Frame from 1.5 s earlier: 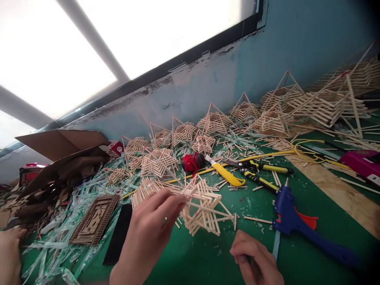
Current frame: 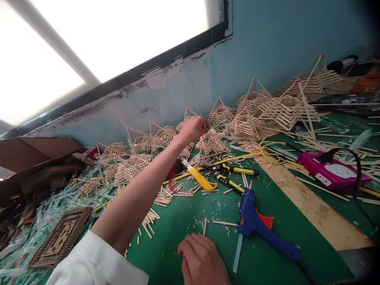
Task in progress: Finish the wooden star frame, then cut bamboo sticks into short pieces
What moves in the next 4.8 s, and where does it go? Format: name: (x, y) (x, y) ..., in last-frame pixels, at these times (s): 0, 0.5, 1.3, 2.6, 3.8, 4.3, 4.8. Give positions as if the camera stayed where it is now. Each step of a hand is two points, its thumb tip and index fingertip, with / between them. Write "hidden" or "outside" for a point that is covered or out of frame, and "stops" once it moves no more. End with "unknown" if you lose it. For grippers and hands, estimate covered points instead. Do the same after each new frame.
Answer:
left hand: (206, 129)/(209, 130) (198, 123)/(199, 122) (149, 197)/(154, 203) (132, 214)/(131, 213) (134, 212)/(144, 209) (129, 212)/(137, 202) (139, 216)/(152, 203)
right hand: (190, 255)/(181, 260) (190, 255)/(181, 259) (188, 253)/(181, 263) (140, 217)/(142, 227) (164, 206)/(159, 202) (156, 219)/(150, 208) (160, 218)/(154, 216)

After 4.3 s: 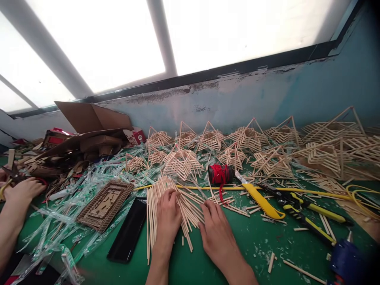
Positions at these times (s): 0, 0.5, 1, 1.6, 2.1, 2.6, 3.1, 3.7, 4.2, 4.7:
small bunch of bamboo sticks: hidden hidden hidden hidden hidden hidden (157, 224) (249, 201) (247, 210) (258, 226)
left hand: (173, 202)/(181, 195) (184, 211)/(198, 202) (187, 207)/(197, 210) (181, 205)/(197, 197) (184, 205)/(198, 197) (185, 205)/(200, 199) (171, 204)/(180, 201) (271, 222)/(278, 220) (259, 223)/(265, 219) (272, 237)/(281, 253)
right hand: (203, 221)/(198, 207) (205, 222)/(199, 218) (202, 218)/(197, 219) (218, 215)/(202, 212) (217, 210)/(203, 212) (226, 209)/(211, 212) (225, 210)/(213, 213) (247, 231)/(247, 209) (246, 233)/(236, 224) (250, 236)/(243, 229)

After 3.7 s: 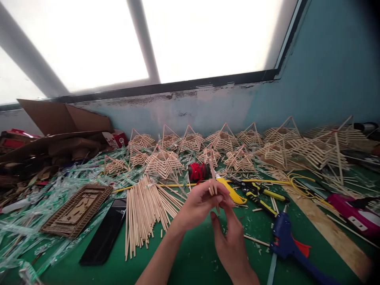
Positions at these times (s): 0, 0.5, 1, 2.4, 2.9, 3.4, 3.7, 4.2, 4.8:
small bunch of bamboo sticks: (214, 187) (213, 196) (222, 208) (214, 195) (213, 192) (211, 189) (208, 187) stops
blue hot glue gun: (290, 246) (290, 246) (290, 246) (288, 242) (333, 243) (329, 228) (326, 231) stops
yellow and black cutting pliers: (254, 190) (254, 190) (254, 190) (254, 190) (254, 190) (254, 190) (254, 191) (269, 191) (278, 195)
left hand: (224, 198)/(229, 195) (217, 200)/(222, 197) (226, 209)/(233, 222) (217, 195)/(226, 205) (218, 196)/(223, 202) (216, 193)/(222, 198) (215, 192)/(219, 196) (212, 191)/(217, 196) (214, 189)/(215, 190)
right hand: (214, 213)/(214, 195) (215, 217)/(208, 211) (218, 219)/(214, 215) (306, 258)/(299, 238) (348, 267)/(337, 233) (325, 229)/(320, 212) (260, 206)/(264, 200) (284, 199)/(277, 191) (269, 207)/(265, 193)

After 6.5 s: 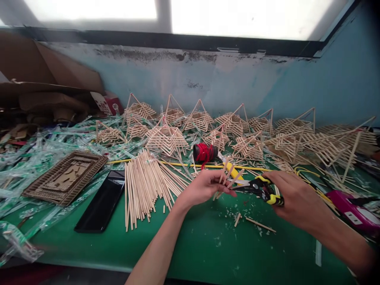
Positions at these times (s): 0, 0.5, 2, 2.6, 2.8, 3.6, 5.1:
small bunch of bamboo sticks: (225, 177) (225, 177) (225, 176) (228, 175) (238, 164) (233, 165) (239, 171)
yellow and black cutting pliers: hidden hidden (260, 188) (264, 188) (264, 191) (252, 186) (254, 188)
left hand: (231, 190)/(226, 190) (232, 190)/(229, 191) (228, 188)/(226, 190) (234, 189)/(232, 191) (232, 180)/(233, 181) (229, 177)/(233, 179) (235, 181)/(239, 183)

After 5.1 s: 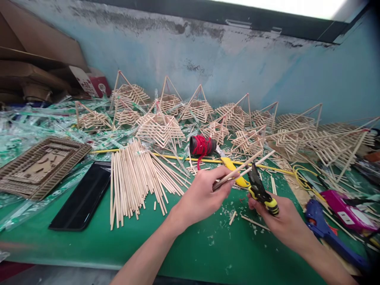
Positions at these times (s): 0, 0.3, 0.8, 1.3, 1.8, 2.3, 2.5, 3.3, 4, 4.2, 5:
small bunch of bamboo sticks: (241, 169) (241, 170) (237, 170) (224, 161) (227, 165) (235, 171) (233, 170) (233, 170) (227, 163) stops
yellow and black cutting pliers: (261, 192) (261, 192) (260, 191) (259, 186) (257, 187) (260, 191) (258, 190) (257, 190) (251, 184) stops
left hand: (236, 181)/(239, 182) (234, 182)/(239, 183) (232, 181)/(241, 182) (224, 172)/(229, 172) (220, 179)/(221, 184) (229, 185)/(232, 182) (226, 181)/(228, 184) (224, 179)/(228, 186) (222, 175)/(220, 184) (222, 176)/(218, 183) (223, 176)/(215, 183)
right hand: (251, 199)/(250, 204) (252, 199)/(251, 205) (247, 200)/(250, 205) (247, 197)/(247, 200) (247, 195)/(247, 202) (244, 204)/(246, 201) (244, 203)/(246, 202) (244, 197)/(248, 204) (241, 194)/(252, 203) (240, 196)/(251, 202) (246, 198)/(247, 202)

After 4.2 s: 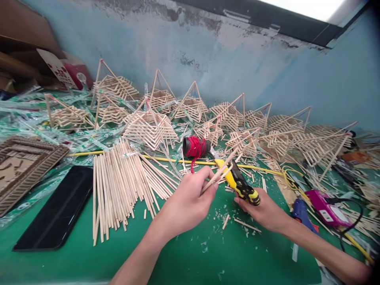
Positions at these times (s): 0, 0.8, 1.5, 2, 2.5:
right hand: (234, 201)/(245, 207) (241, 204)/(240, 206) (247, 195)/(244, 210) (249, 192)/(239, 204) (248, 202)/(244, 209)

